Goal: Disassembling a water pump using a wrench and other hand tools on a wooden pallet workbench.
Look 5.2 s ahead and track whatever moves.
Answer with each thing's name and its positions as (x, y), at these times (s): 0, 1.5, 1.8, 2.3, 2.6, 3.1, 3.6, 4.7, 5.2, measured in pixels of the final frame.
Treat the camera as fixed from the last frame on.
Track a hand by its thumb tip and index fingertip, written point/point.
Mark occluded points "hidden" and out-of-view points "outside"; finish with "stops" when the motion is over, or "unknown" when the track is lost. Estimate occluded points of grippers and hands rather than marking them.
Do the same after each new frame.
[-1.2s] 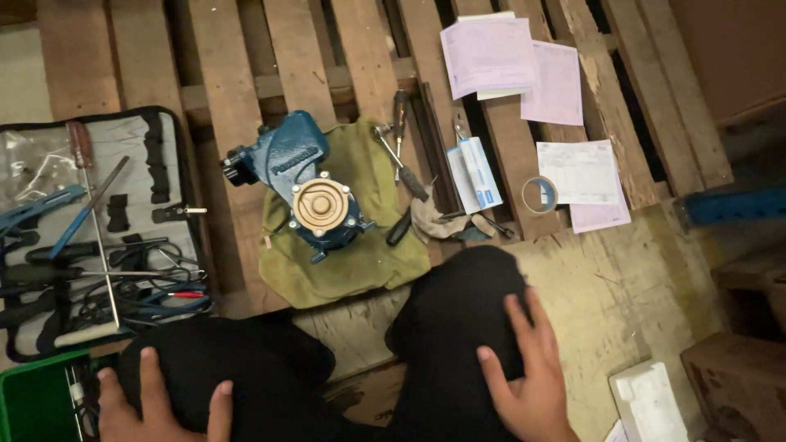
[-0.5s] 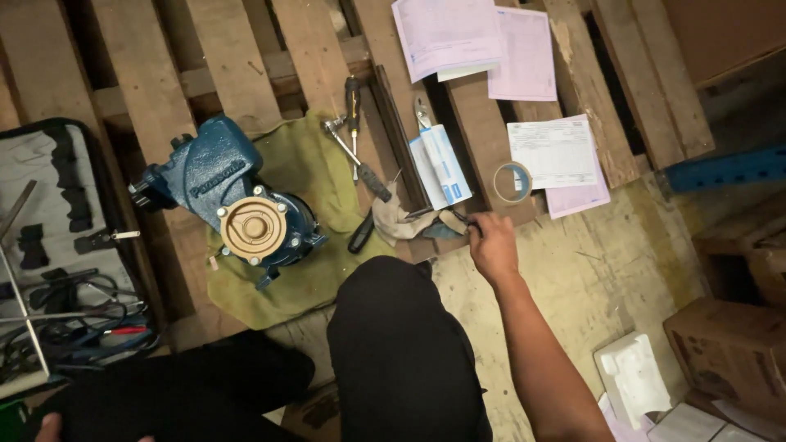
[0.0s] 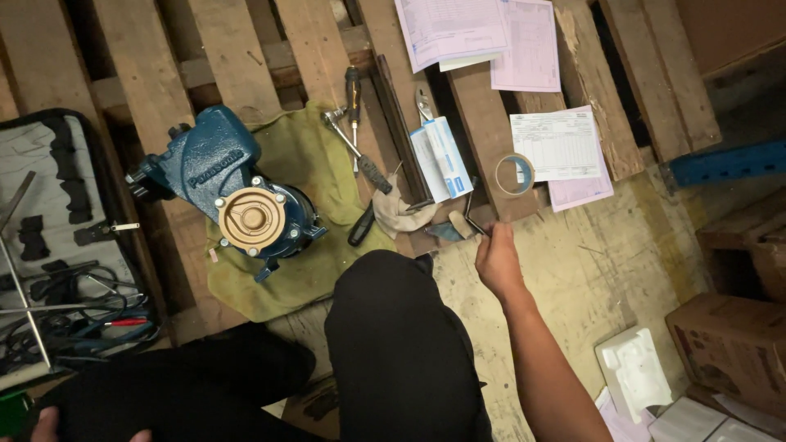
black Y-shaped socket wrench: (469, 220) (521, 240) (451, 256) (244, 211) (190, 219) (200, 182) (184, 191) (198, 194) (199, 192)
left hand: (95, 392)/(62, 384) (156, 422)/(79, 402) (276, 369)/(256, 267) (196, 289)/(179, 255) (160, 250)/(155, 216) (203, 208)/(205, 188) (202, 204)/(213, 197) (201, 206)/(190, 197) (198, 200)/(195, 195)
right hand: (485, 239)/(485, 231) (524, 257)/(524, 248) (473, 269)/(458, 259) (288, 233)/(268, 189) (218, 223)/(202, 193) (189, 196)/(191, 180) (169, 204)/(155, 197) (230, 156)/(206, 150) (186, 219)/(183, 192)

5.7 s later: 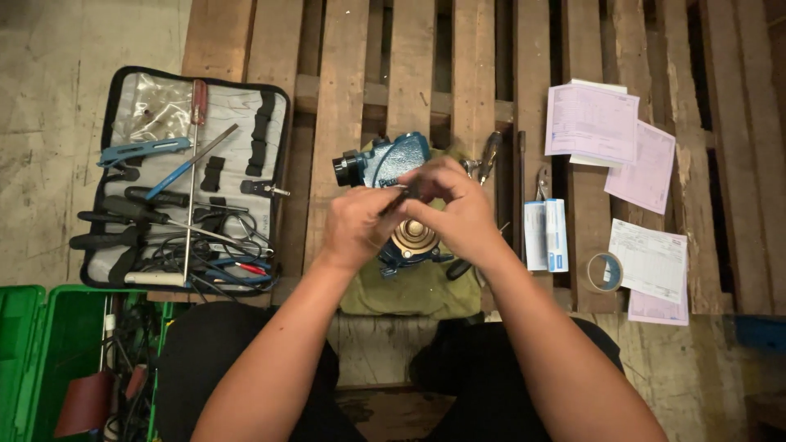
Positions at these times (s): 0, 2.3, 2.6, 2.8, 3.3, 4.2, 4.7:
black Y-shaped socket wrench: (411, 190) (427, 185) (418, 177) (423, 186) (416, 182) (401, 184) (414, 186)
right hand: (396, 207)/(402, 181) (406, 199)/(415, 188) (410, 195)/(402, 187) (398, 200)/(401, 185) (407, 190)/(392, 176) (396, 198)/(393, 185) (409, 190)/(401, 176)

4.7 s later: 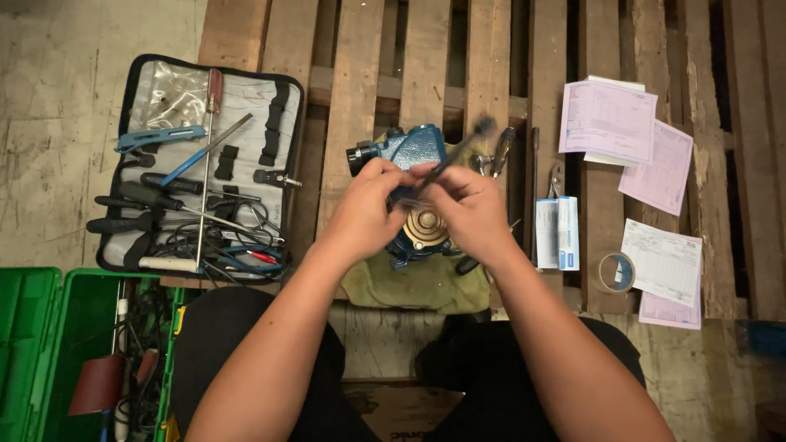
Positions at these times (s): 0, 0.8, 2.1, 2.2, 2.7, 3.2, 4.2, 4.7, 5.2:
black Y-shaped socket wrench: (426, 180) (493, 169) (477, 210) (485, 204) (488, 202) (494, 193) (479, 197) stops
left hand: (402, 208)/(412, 185) (441, 213)/(445, 184) (338, 263)/(340, 256) (339, 265)/(338, 257) (334, 256)/(331, 253) (434, 209)/(442, 192) (458, 226)/(477, 197) (470, 212)/(450, 213) (457, 214)/(463, 166)
right hand: (421, 184)/(414, 170) (477, 178)/(471, 164) (461, 214)/(466, 203) (461, 212)/(464, 201) (472, 207)/(468, 201) (475, 201)/(481, 189) (466, 207)/(465, 192) (457, 212)/(472, 197) (465, 203)/(462, 190)

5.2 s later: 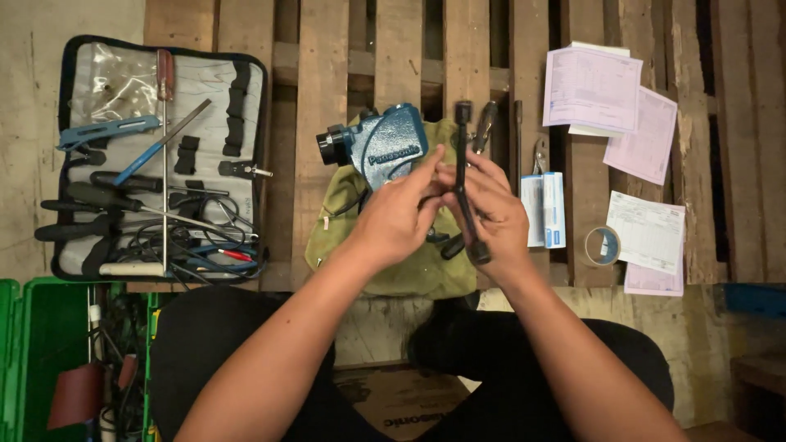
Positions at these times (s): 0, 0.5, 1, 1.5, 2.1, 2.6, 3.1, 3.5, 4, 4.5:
black Y-shaped socket wrench: (461, 188) (465, 178) (466, 182) (470, 184) (457, 184) (463, 177) (449, 181) (455, 184) (442, 184) (458, 178)
left hand: (436, 201)/(441, 148) (443, 192)/(449, 188) (445, 199)/(446, 199) (459, 203)/(452, 194) (444, 197)/(438, 192) (446, 202)/(446, 201) (454, 200)/(444, 189) (442, 202)/(440, 205) (452, 194)/(435, 200) (443, 205)/(447, 195)
right hand: (444, 191)/(440, 177) (452, 191)/(464, 178) (458, 184)/(452, 174) (475, 178)/(456, 184) (464, 186)/(459, 159) (474, 166)/(443, 190) (438, 204)/(445, 175) (444, 193)/(437, 172) (435, 197)/(450, 186) (453, 187)/(448, 177)

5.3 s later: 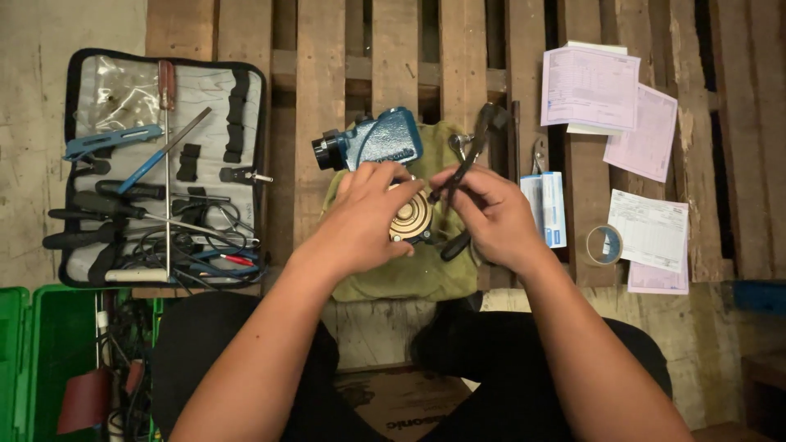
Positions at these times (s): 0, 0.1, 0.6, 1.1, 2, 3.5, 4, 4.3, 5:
black Y-shaped socket wrench: (457, 178) (459, 180) (486, 167) (434, 217) (508, 183) (401, 248) (410, 231) (427, 241) (401, 236)
small silver bolt: (431, 199) (429, 200) hidden hidden (407, 203) hidden hidden hidden hidden
left hand: (407, 257)/(416, 194) (405, 256)/(413, 194) (422, 218)/(430, 172) (369, 183)/(428, 178) (404, 206)/(409, 191) (326, 250)/(320, 246) (397, 242)/(408, 225) (413, 245)/(414, 225) (395, 244)/(404, 239)
right hand: (448, 190)/(437, 182) (450, 190)/(437, 179) (466, 177)/(454, 170) (414, 226)/(408, 208) (477, 182)/(479, 178) (393, 259)/(384, 247) (404, 244)/(388, 230) (397, 243)/(411, 216) (407, 240)/(383, 225)

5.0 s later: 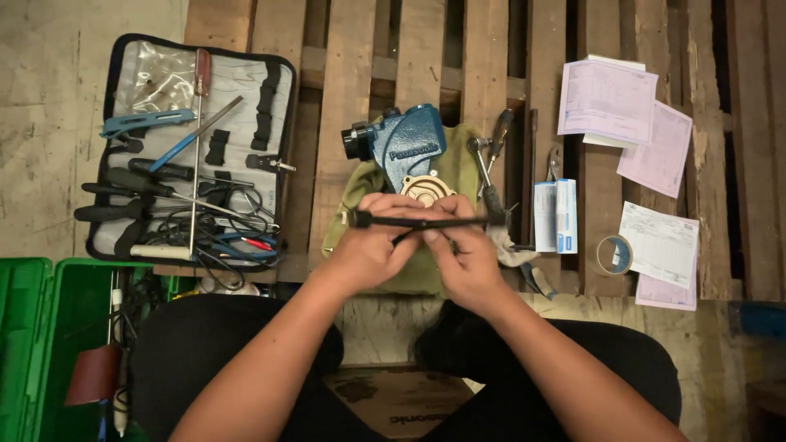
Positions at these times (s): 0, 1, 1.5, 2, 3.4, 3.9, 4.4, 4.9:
black Y-shaped socket wrench: (424, 225) (434, 236) (438, 224) (430, 211) (430, 229) (441, 242) (450, 214) (451, 218)
left hand: (417, 232)/(426, 229) (430, 233)/(424, 231) (418, 234)/(431, 222) (431, 232)/(418, 222) (414, 236)/(434, 226) (423, 252)/(426, 220) (424, 235)/(422, 228) (415, 239)/(417, 223)
right hand: (430, 228)/(408, 212) (414, 237)/(426, 230) (428, 232)/(447, 209) (412, 235)/(430, 213) (419, 235)/(431, 220) (412, 237)/(412, 223) (422, 226)/(434, 213) (434, 222)/(428, 214)

